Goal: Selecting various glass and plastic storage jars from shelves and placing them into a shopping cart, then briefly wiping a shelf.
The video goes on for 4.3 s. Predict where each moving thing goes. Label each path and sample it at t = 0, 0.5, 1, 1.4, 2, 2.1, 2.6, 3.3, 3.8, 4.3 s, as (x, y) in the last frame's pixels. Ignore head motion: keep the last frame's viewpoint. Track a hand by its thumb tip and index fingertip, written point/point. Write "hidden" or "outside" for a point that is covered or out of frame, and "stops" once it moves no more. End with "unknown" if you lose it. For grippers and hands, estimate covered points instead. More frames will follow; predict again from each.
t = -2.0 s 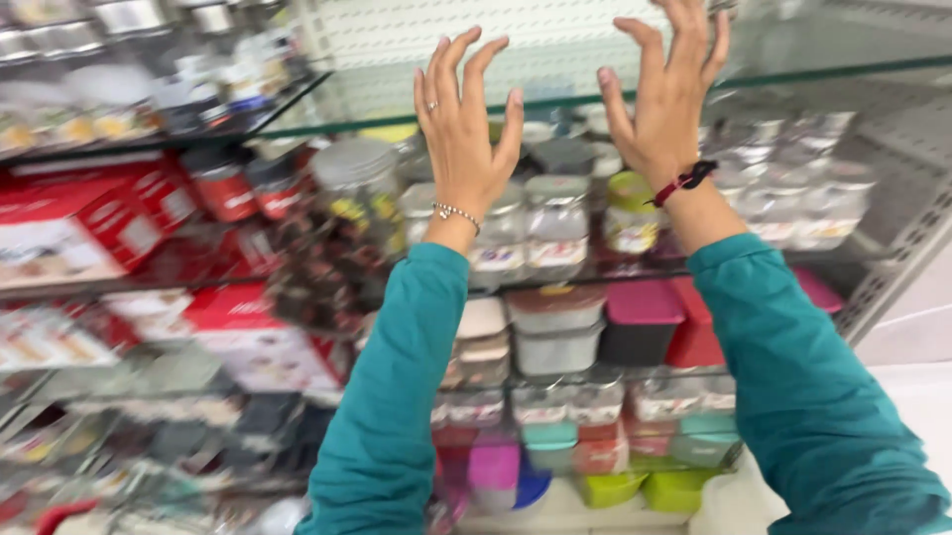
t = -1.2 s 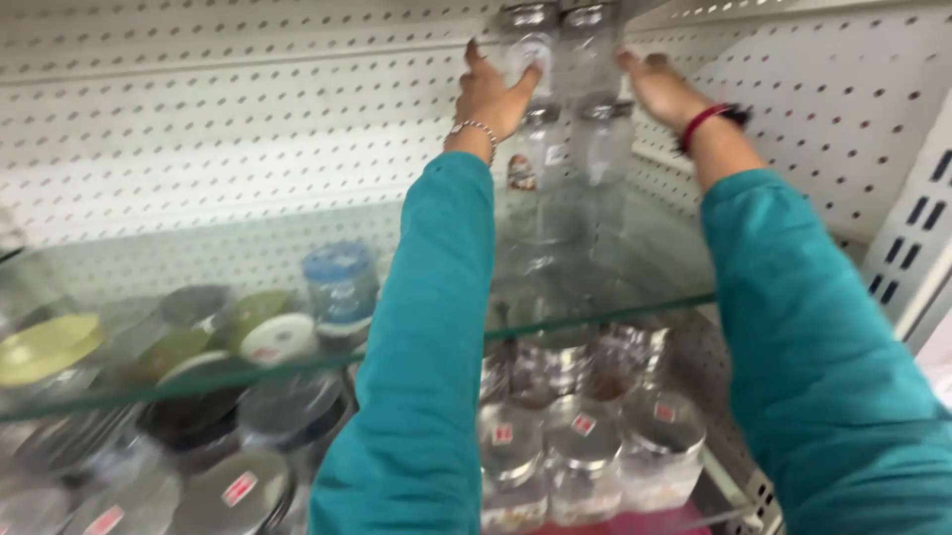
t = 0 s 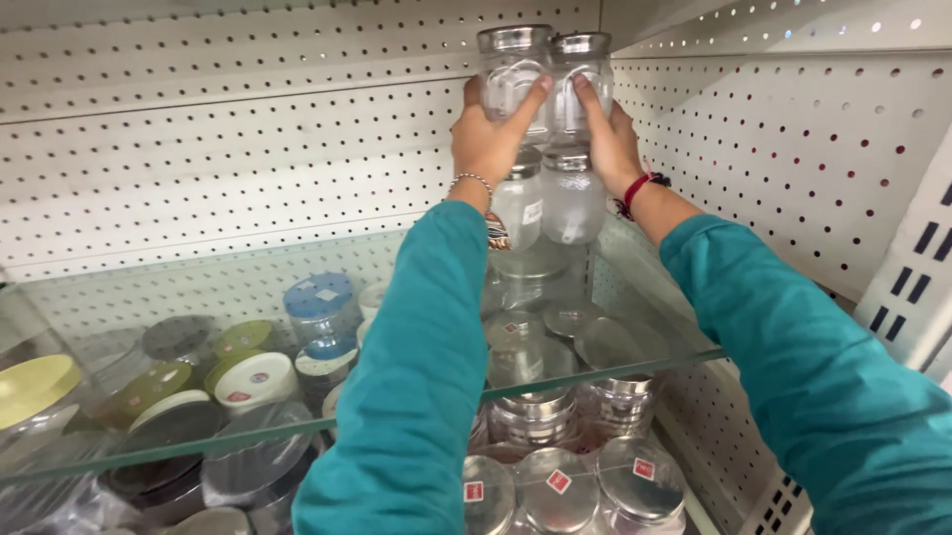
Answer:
stacked pair of clear jars with steel lids: (515, 141) (434, 155) outside hidden outside outside outside hidden hidden hidden
stacked pair of clear jars with steel lids: (577, 140) (542, 148) hidden hidden outside outside outside hidden hidden hidden
left hand: (547, 85)/(491, 77) (460, 41)/(427, 89) outside unknown
right hand: (583, 79)/(581, 93) (548, 39)/(537, 73) outside/(128, 278) outside outside outside outside outside outside outside

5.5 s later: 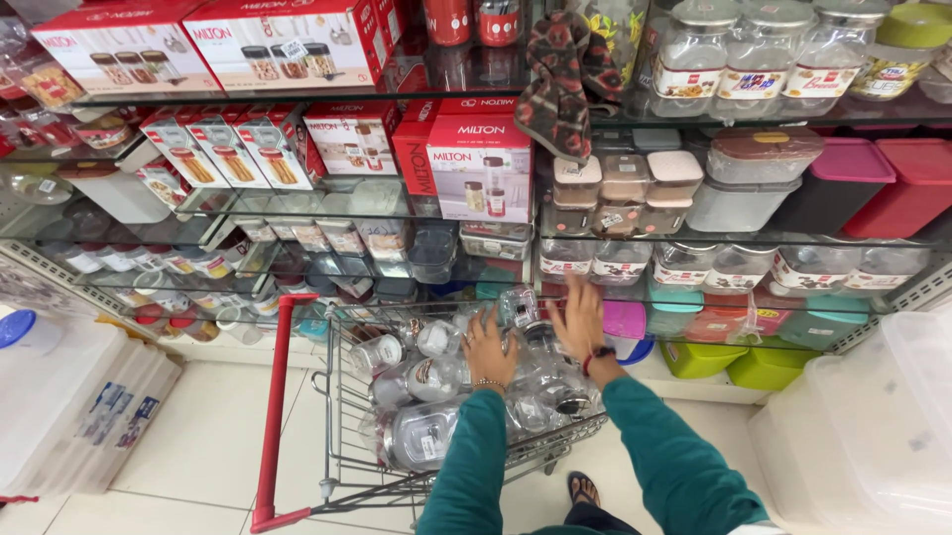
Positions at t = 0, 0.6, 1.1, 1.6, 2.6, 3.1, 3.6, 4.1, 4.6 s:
dark red-patterned cloth: (567, 82) (555, 86) (645, 53) outside outside outside outside outside outside
left hand: (515, 335)/(494, 305) (509, 298)/(503, 271) (560, 199)/(559, 168) outside outside outside outside outside outside
right hand: (547, 300)/(569, 268) (533, 113)/(584, 46) (643, 69)/(661, 35) outside outside outside outside outside outside

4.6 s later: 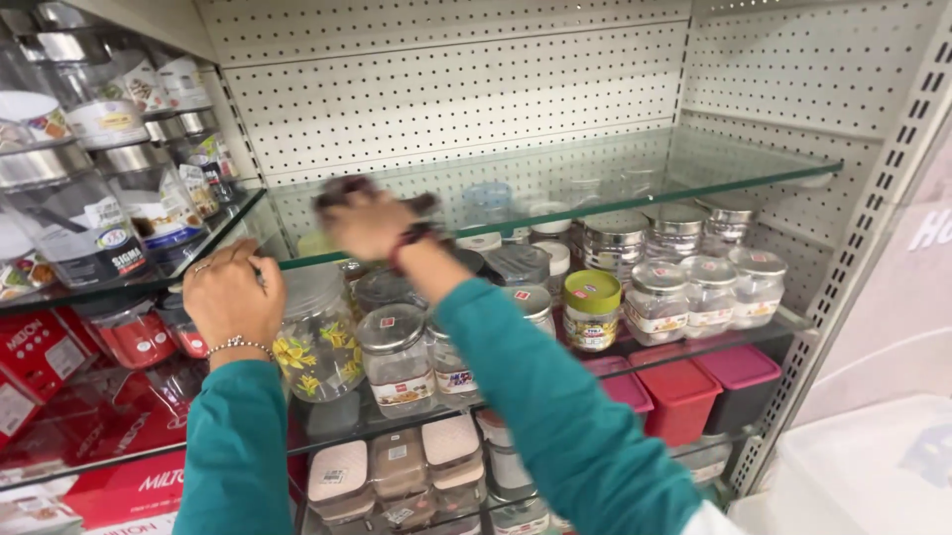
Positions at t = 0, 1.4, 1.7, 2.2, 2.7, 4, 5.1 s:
dark red-patterned cloth: (350, 199) (316, 195) (294, 190) (307, 186) (501, 159) (753, 150) (586, 170)
left hand: (259, 255)/(257, 249) (275, 248)/(261, 259) (279, 259)/(259, 249) (280, 269)/(260, 250) (273, 246)/(265, 252) (560, 221)/(530, 206) (545, 222)/(517, 207)
right hand: (343, 231)/(336, 220) (317, 222)/(302, 211) (294, 218)/(280, 208) (310, 212)/(300, 206) (495, 186)/(485, 175) (734, 176)/(723, 170) (577, 204)/(568, 189)

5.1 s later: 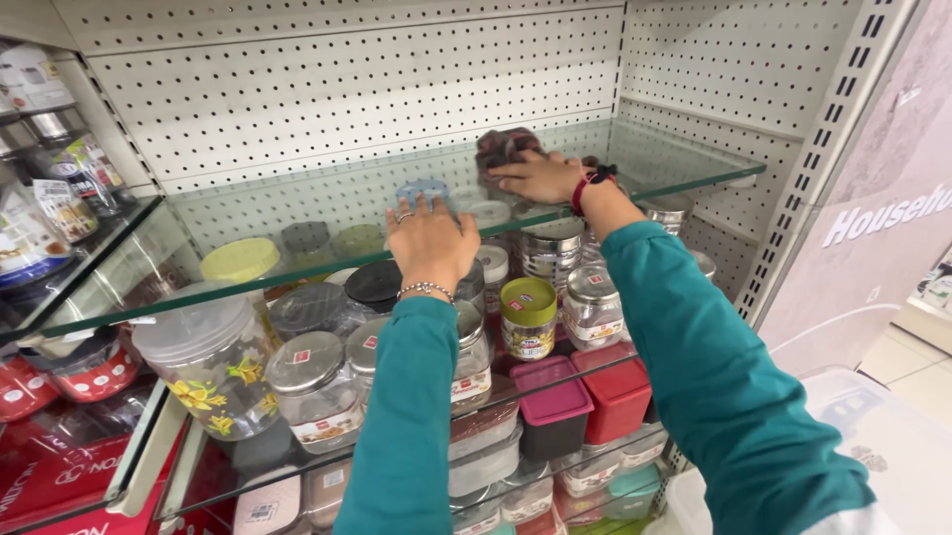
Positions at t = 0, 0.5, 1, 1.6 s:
dark red-patterned cloth: (509, 153) (703, 124) (624, 145) (558, 162)
right hand: (500, 191)/(491, 174) (675, 152)/(671, 142) (609, 181)/(602, 168) (560, 208)/(547, 185)

